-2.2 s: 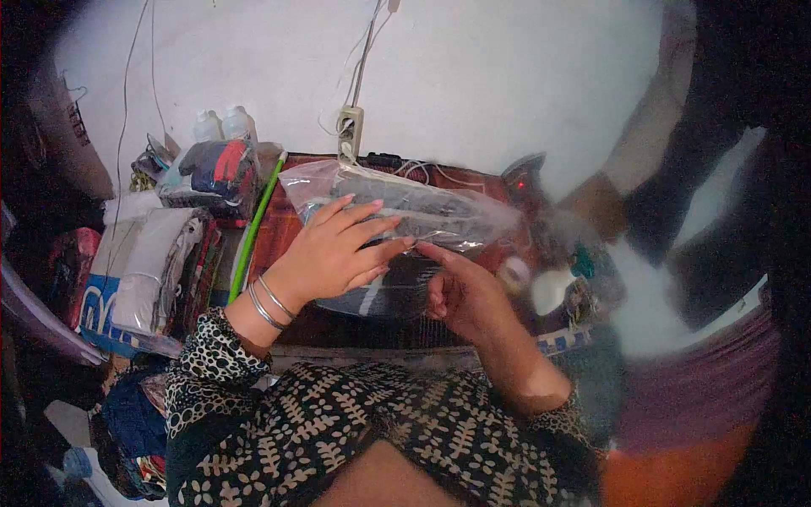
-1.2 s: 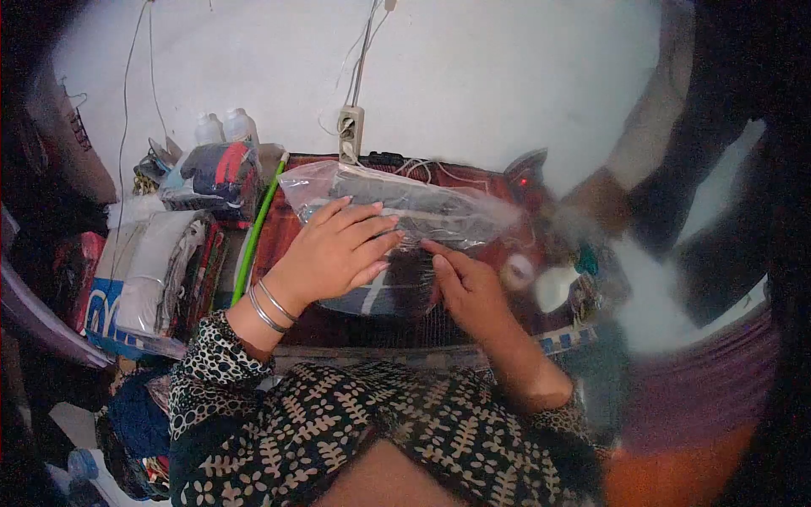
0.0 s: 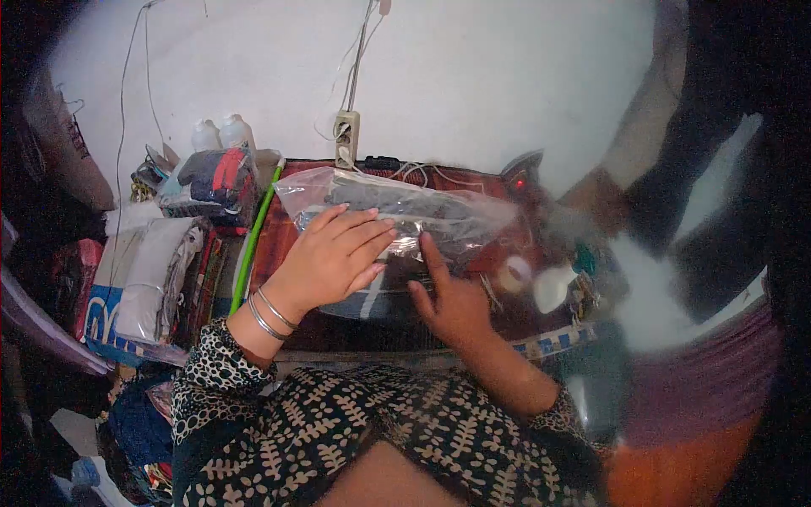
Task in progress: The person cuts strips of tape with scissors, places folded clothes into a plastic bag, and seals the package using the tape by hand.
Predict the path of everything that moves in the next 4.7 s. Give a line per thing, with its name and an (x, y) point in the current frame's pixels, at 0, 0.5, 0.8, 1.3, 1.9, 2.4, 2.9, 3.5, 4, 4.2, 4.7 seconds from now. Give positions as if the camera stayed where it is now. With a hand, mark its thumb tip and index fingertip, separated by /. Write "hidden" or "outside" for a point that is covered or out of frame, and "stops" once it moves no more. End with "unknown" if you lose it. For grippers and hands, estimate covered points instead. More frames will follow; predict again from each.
clear plastic bag of folded clothes: (387, 238) (396, 242) (391, 236) (368, 248) (347, 241) (351, 243) (343, 245) (336, 240) (337, 239) (340, 238) (333, 242)
left hand: (376, 267)/(391, 234) (407, 237)/(404, 209) (423, 204)/(409, 174) (407, 239)/(392, 195) (417, 225)/(415, 204) (423, 217)/(418, 209) (403, 219)/(395, 209) (373, 229)/(385, 209) (407, 271)/(397, 223) (408, 273)/(401, 222) (415, 282)/(410, 241)
right hand: (410, 289)/(427, 235) (520, 206)/(523, 209) (499, 194)/(500, 203) (472, 231)/(467, 233) (450, 218)/(456, 208) (457, 214)/(462, 199) (437, 212)/(441, 204) (439, 215)/(418, 207) (462, 217)/(451, 192) (434, 242)/(427, 221) (417, 244)/(422, 210)

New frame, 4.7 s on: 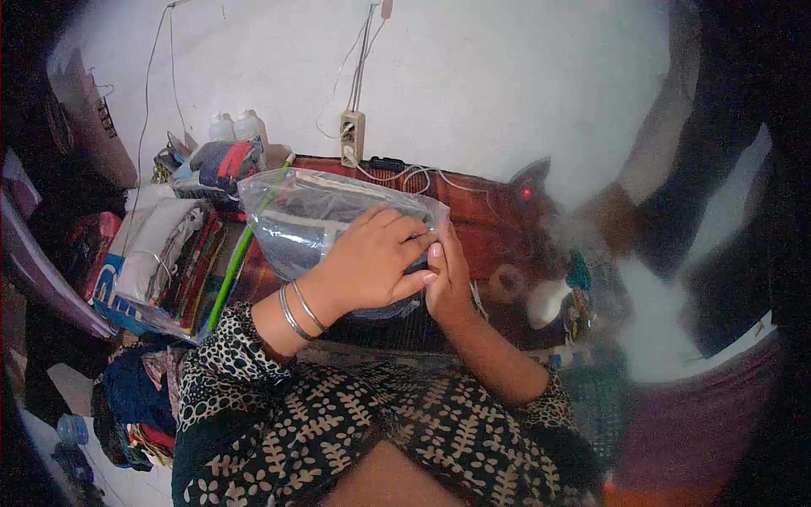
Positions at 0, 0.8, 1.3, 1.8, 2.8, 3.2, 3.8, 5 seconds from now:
clear plastic bag of folded clothes: (346, 236) (344, 236) (346, 239) (350, 238) (409, 274) (378, 268) (377, 237) (365, 241)
strip of clear tape: hidden hidden hidden hidden hidden hidden (468, 190) (446, 258)
left hand: (428, 283)/(426, 240) (402, 270)/(406, 221) (387, 260)/(394, 225) (399, 274)/(413, 227) (420, 263)/(443, 251) (411, 270)/(434, 252) (419, 235)/(450, 189) (403, 250)/(430, 236)
right hand: (433, 244)/(440, 210) (407, 265)/(414, 221) (401, 283)/(407, 240) (406, 290)/(411, 249) (498, 393)/(480, 390) (518, 406)/(515, 403) (532, 242)/(482, 199) (504, 277)/(456, 273)

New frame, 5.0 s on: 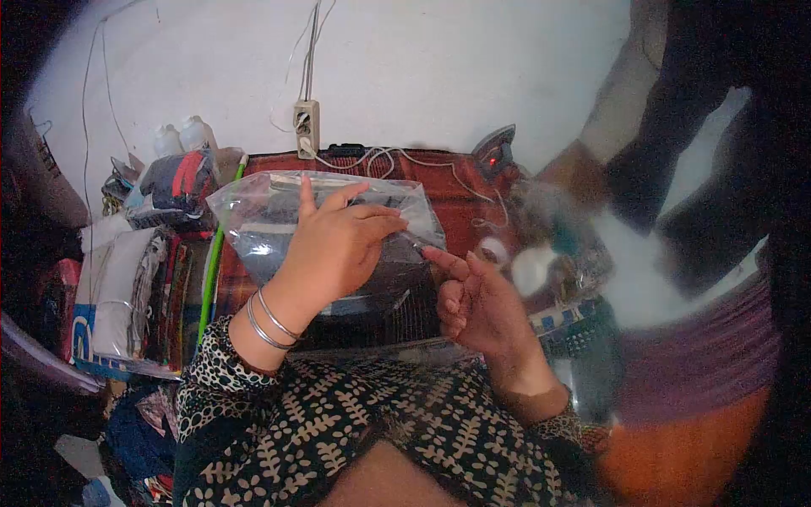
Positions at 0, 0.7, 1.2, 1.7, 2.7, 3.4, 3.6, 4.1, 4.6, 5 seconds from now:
clear plastic bag of folded clothes: (332, 238) (333, 248) (330, 239) (330, 238) (331, 236) (356, 232) (353, 232) (346, 226) (335, 231) (347, 216)
strip of clear tape: (414, 241) (373, 242) (408, 233) (415, 232) hidden hidden hidden hidden hidden hidden
strip of clear tape: hidden hidden hidden hidden hidden hidden hidden hidden (497, 276) (425, 213)
left hand: (371, 240)/(395, 221) (372, 211)/(384, 185) (382, 240)/(394, 212) (390, 241)/(394, 218) (385, 241)/(391, 224) (391, 243)/(400, 211) (393, 266)/(410, 229) (376, 255)/(389, 213) (383, 256)/(393, 212) (405, 264)/(411, 211)
right hand: (474, 251)/(427, 253) (410, 233)/(372, 260) (437, 220)/(419, 248) (444, 211)/(430, 245) (425, 249)/(434, 214) (545, 326)/(547, 326) (515, 356)/(508, 367) (507, 344)/(503, 347) (500, 271)/(508, 269) (424, 208)/(427, 207)

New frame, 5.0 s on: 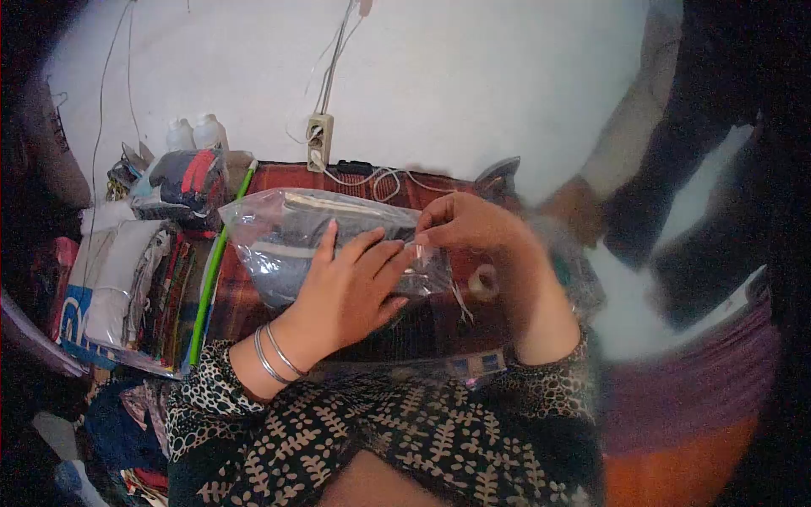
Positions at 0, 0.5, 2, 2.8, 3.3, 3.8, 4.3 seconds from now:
clear plastic bag of folded clothes: (345, 250) (342, 252) (369, 262) (382, 278) (368, 268) (338, 264) (344, 265)
strip of clear tape: hidden hidden hidden hidden hidden (424, 402) (415, 274)
left hand: (396, 301)/(407, 253) (400, 316)/(404, 267) (390, 313)/(414, 268) (361, 289)/(378, 248) (334, 286)/(349, 244) (337, 301)/(344, 259) (349, 319)/(359, 274)
right hand: (419, 250)/(421, 246) (432, 235)/(439, 233) (547, 312)/(539, 306) (503, 363)/(492, 363) (524, 354)/(521, 356) (437, 395)/(425, 380) (423, 271)/(423, 256)

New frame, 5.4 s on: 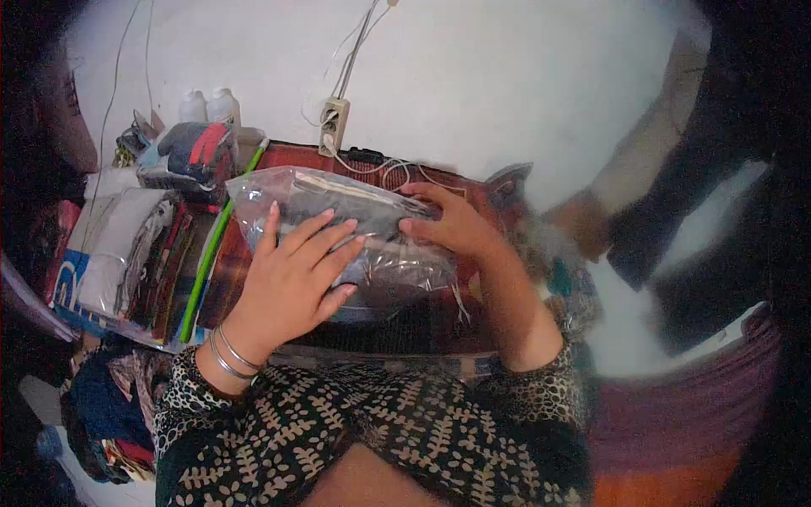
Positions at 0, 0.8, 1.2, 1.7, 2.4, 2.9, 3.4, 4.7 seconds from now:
clear plastic bag of folded clothes: (352, 240) (336, 233) (364, 230) (339, 233) (347, 237) stops
left hand: (344, 292)/(356, 244) (250, 173)/(257, 184) (289, 141)/(291, 160) (287, 159)/(306, 164) (310, 178)/(331, 160) (332, 187)/(335, 156) (348, 221)/(333, 153) (256, 201)/(279, 179)
right hand: (403, 229)/(410, 190) (309, 243)/(318, 192) (327, 220)/(332, 171) (307, 216)/(313, 178) (309, 227)/(315, 180) (290, 276)/(284, 244) (358, 223)/(359, 185) (522, 374)/(506, 373)

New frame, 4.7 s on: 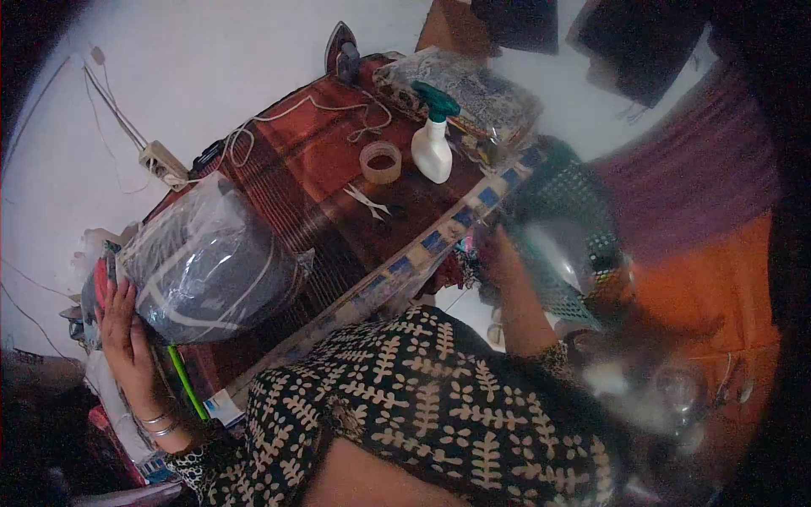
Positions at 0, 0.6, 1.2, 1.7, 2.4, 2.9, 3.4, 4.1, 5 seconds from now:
clear plastic bag of folded clothes: (213, 262) (172, 298) (152, 312) (172, 317) (188, 311) (187, 304) (192, 293) (180, 300) (147, 309)
strip of clear tape: hidden hidden (130, 330) (162, 304) (189, 317) (179, 311) hidden hidden hidden
left hand: (131, 319)/(130, 288) (128, 335)/(122, 305) (128, 302)/(143, 281) (136, 300)/(153, 260) (175, 317)/(160, 266) (178, 316)/(160, 264) (151, 318)/(142, 277) (131, 355)/(116, 322) (154, 345)/(133, 316)
right hand: (497, 228)/(481, 235) (476, 246)/(486, 245) (145, 350)/(142, 332) (200, 355)/(190, 306) (219, 358)/(214, 326) (221, 357)/(181, 324) (432, 231)/(439, 200) (501, 239)/(483, 237) (164, 367)/(171, 346)

